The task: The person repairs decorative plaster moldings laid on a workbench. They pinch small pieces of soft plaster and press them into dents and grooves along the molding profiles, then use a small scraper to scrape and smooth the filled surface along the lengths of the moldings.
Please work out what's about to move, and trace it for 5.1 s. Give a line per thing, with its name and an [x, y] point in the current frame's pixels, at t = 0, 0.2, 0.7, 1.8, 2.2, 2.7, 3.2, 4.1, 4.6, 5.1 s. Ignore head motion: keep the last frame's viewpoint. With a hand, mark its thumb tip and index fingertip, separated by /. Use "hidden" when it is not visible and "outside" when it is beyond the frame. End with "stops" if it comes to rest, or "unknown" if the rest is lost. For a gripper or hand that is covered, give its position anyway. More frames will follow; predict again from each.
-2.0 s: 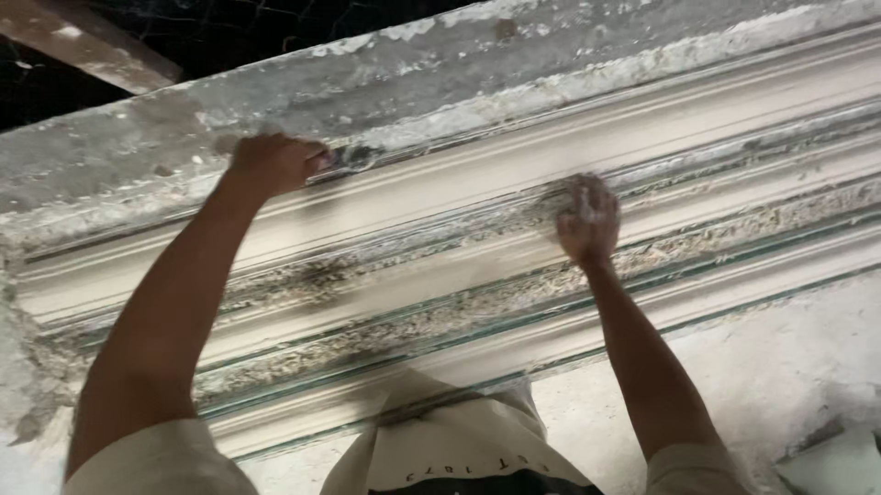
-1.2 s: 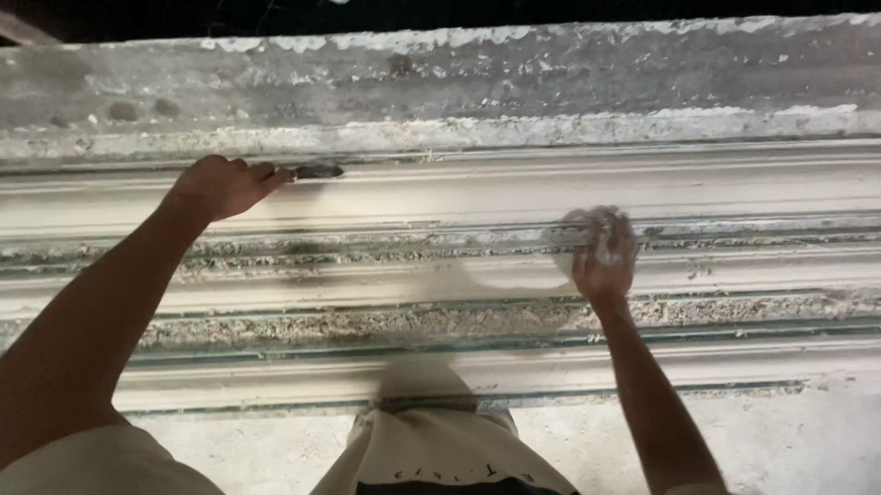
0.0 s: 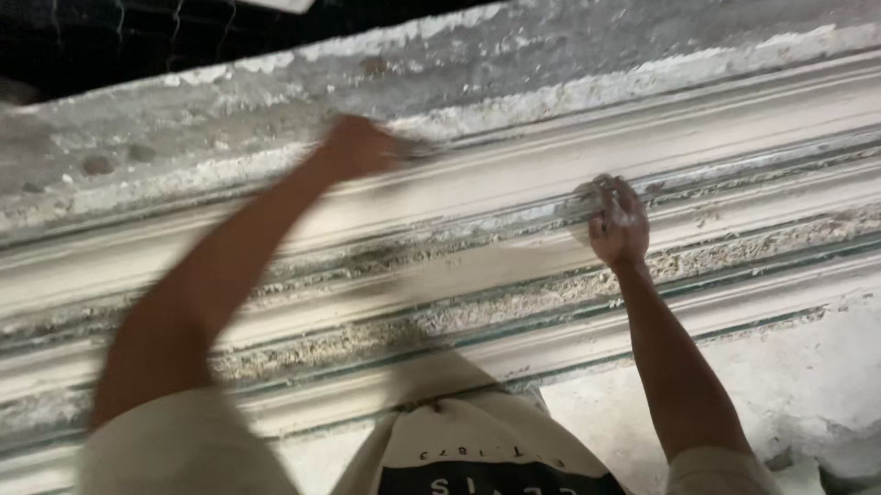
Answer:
small metal scraper: [410, 148] [271, 175] [378, 151] [496, 127] [413, 147] [493, 130] [514, 124] [568, 114] [622, 124] [545, 134]
left hand: [404, 162]/[399, 156] [266, 181]/[262, 170] [366, 167]/[363, 157] [484, 133]/[465, 141] [398, 161]/[407, 143] [469, 147]/[481, 135] [487, 136]/[494, 124] [554, 128]/[561, 113] [586, 138]/[587, 127] [531, 155]/[539, 139]
right hand: [599, 211]/[600, 180] [598, 208]/[600, 179] [601, 208]/[599, 178] [599, 211]/[598, 181] [598, 209]/[600, 179] [597, 211]/[599, 180] [586, 211]/[596, 180] [708, 178]/[723, 152] [710, 184]/[726, 156] [712, 184]/[730, 156]

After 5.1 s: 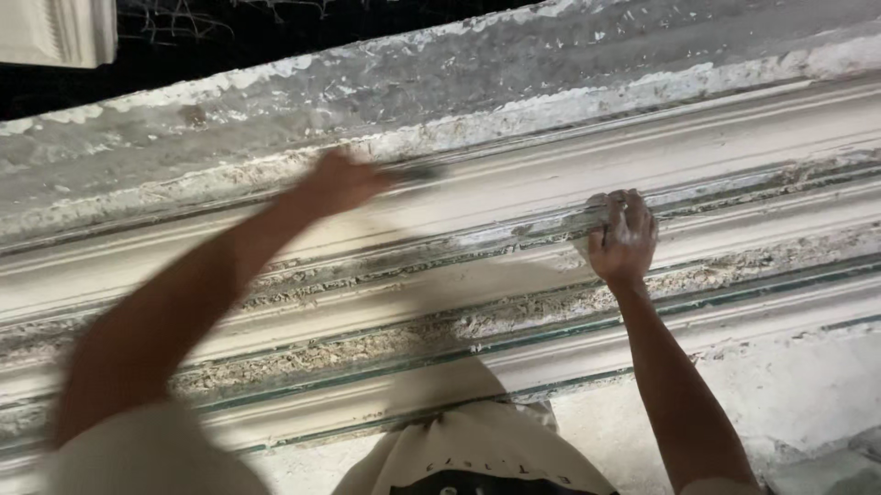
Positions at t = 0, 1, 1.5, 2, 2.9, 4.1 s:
small metal scraper: [414, 172] [416, 154] [542, 130] [422, 172] [516, 127] [525, 127]
left hand: [397, 193]/[411, 176] [397, 170]/[398, 164] [527, 146]/[513, 145] [388, 186]/[418, 167] [504, 136]/[495, 116] [533, 132]/[524, 110]
right hand: [600, 220]/[616, 193] [604, 219]/[612, 189] [598, 221]/[613, 190] [589, 226]/[606, 194] [744, 190]/[754, 162] [745, 189]/[756, 160]

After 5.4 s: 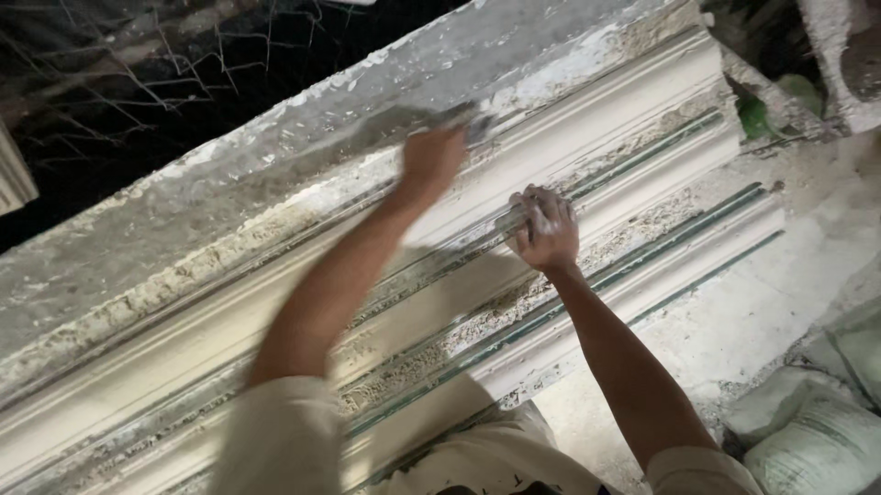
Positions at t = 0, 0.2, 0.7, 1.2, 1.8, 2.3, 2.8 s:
small metal scraper: [475, 129] [456, 137] [501, 119] [490, 139] [485, 143] [474, 152] [471, 133]
left hand: [459, 143]/[460, 133] [450, 153]/[455, 136] [493, 129]/[486, 123] [460, 162]/[460, 164] [467, 171]/[467, 160] [459, 171]/[463, 154] [461, 150]/[456, 134]
right hand: [524, 222]/[521, 195] [525, 225]/[520, 196] [525, 223]/[519, 197] [524, 226]/[521, 193] [517, 226]/[520, 198] [528, 225]/[523, 202] [698, 136]/[710, 113]

